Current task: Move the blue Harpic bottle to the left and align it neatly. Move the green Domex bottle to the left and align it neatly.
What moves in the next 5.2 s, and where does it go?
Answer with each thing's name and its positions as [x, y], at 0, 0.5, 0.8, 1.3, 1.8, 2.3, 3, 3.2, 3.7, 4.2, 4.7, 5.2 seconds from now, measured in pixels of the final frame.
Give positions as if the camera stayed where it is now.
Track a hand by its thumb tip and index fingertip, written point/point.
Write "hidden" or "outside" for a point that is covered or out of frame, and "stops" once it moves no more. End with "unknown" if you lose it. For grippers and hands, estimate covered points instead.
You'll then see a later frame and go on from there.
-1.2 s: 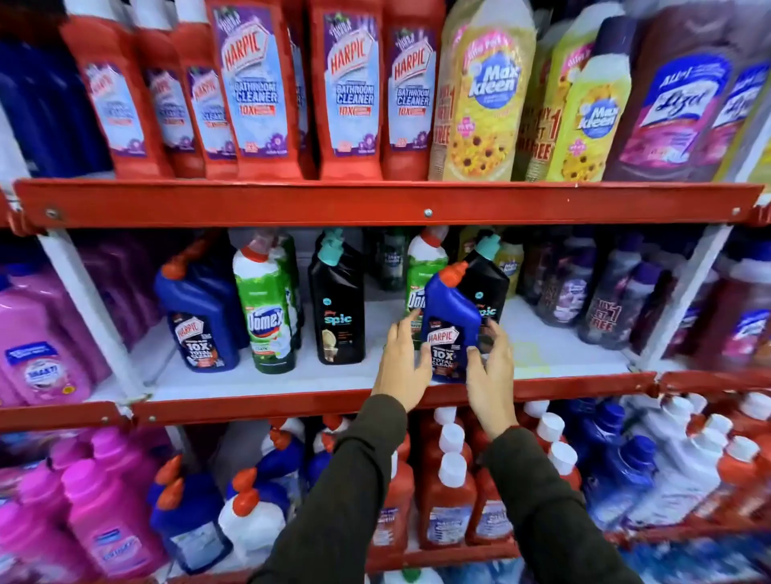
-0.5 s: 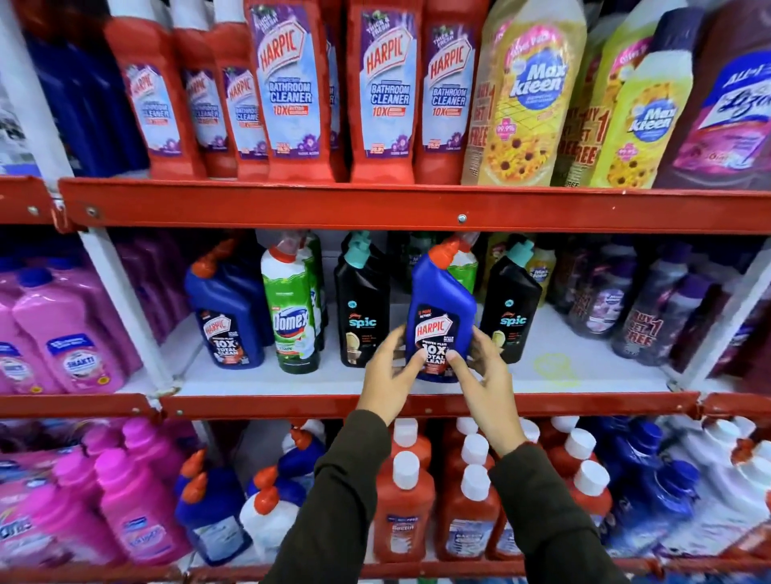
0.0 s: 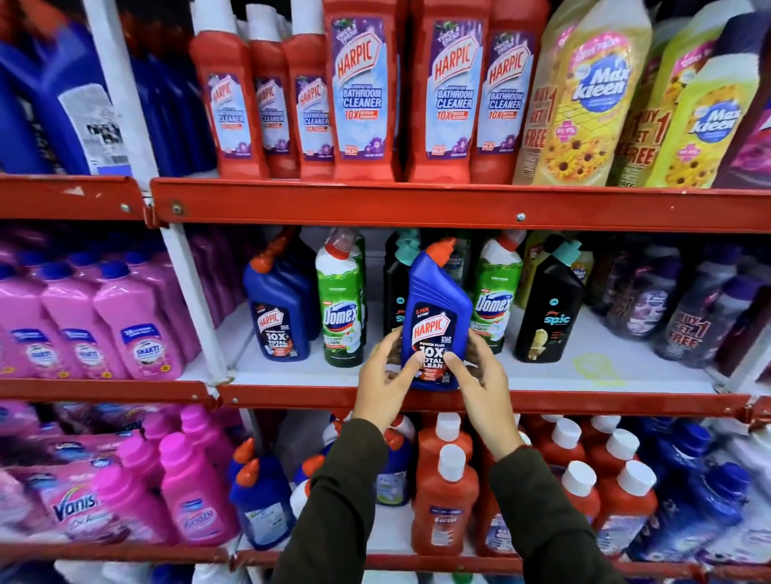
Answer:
blue Harpic bottle: [435, 323] [312, 322] [272, 326] [269, 325] stops
green Domex bottle: [494, 295] [494, 295] [494, 295] [494, 295] [494, 295] [495, 289] [486, 303] [489, 311] [418, 310] [340, 311] [339, 315] [336, 318]
left hand: [421, 354]/[406, 324] [294, 357]/[284, 323] [257, 362]/[252, 330] [252, 365]/[245, 336] [380, 346]/[381, 321] [484, 324]/[473, 300] [478, 336]/[469, 314] [479, 345]/[469, 319] [407, 352]/[401, 323] [330, 353]/[322, 325] [328, 359]/[323, 331] [359, 363]/[358, 342]
right hand: [447, 353]/[457, 327] [323, 358]/[334, 325] [284, 362]/[294, 334] [280, 363]/[295, 334] [445, 334]/[451, 321] [497, 320]/[511, 306] [492, 340]/[507, 317] [493, 351]/[505, 326] [422, 358]/[436, 332] [345, 360]/[357, 330] [345, 365]/[359, 337] [413, 351]/[419, 329]

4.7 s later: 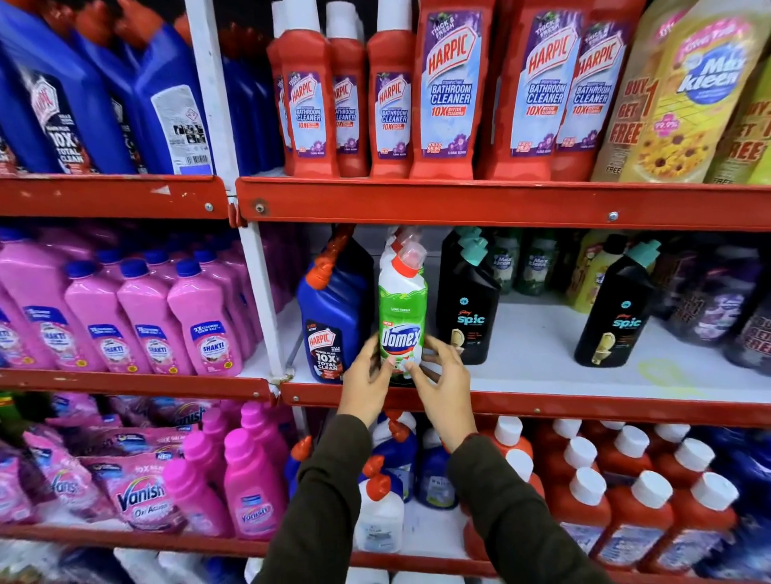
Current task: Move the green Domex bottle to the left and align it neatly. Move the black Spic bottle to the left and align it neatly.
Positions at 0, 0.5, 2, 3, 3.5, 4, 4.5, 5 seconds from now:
black Spic bottle: [618, 309] [618, 309] [584, 318] [475, 330] stops
left hand: [394, 360]/[385, 331] [431, 364]/[430, 343] [575, 339]/[568, 322] [460, 360]/[445, 331] [451, 363]/[445, 333] [449, 367]/[443, 335] [381, 339]/[384, 325] [345, 355]/[349, 329]
right hand: [410, 366]/[422, 337] [483, 354]/[489, 331] [606, 343]/[603, 332] [494, 363]/[495, 342] [499, 365]/[503, 336] [516, 361]/[522, 334] [424, 358]/[417, 337] [413, 371]/[408, 348]

